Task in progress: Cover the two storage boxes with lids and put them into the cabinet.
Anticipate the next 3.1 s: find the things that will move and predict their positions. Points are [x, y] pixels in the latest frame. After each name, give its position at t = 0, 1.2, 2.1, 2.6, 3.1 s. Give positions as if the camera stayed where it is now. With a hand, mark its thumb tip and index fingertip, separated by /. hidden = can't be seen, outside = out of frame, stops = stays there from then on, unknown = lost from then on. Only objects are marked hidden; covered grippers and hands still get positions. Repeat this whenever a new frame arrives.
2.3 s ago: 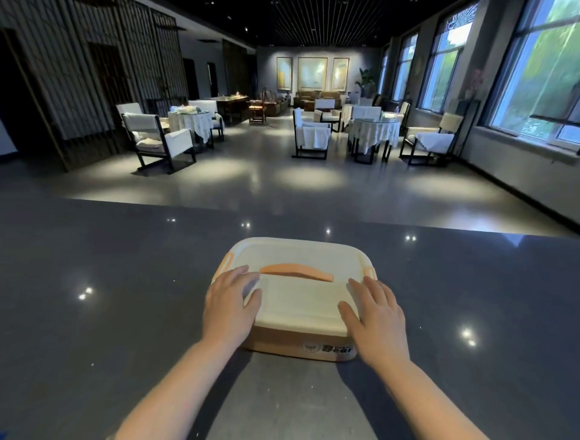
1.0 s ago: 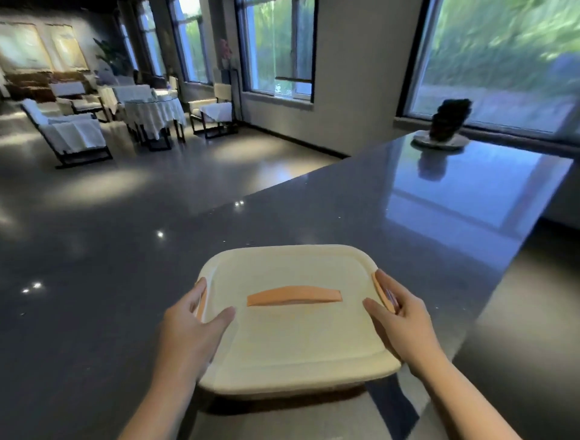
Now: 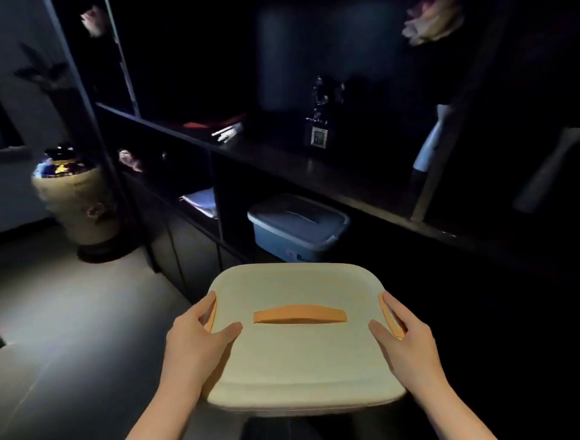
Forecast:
orange storage box with cream lid and orange handle: [302, 336] [384, 282] [393, 271] stops
left hand: [241, 322]/[209, 289] [355, 306]/[361, 300] [373, 285]/[371, 286] [380, 276]/[378, 266] [376, 276]/[381, 273]
right hand: [368, 324]/[381, 294] [398, 332]/[399, 328] [398, 305]/[404, 293] [404, 299]/[409, 288] [406, 295]/[412, 284]

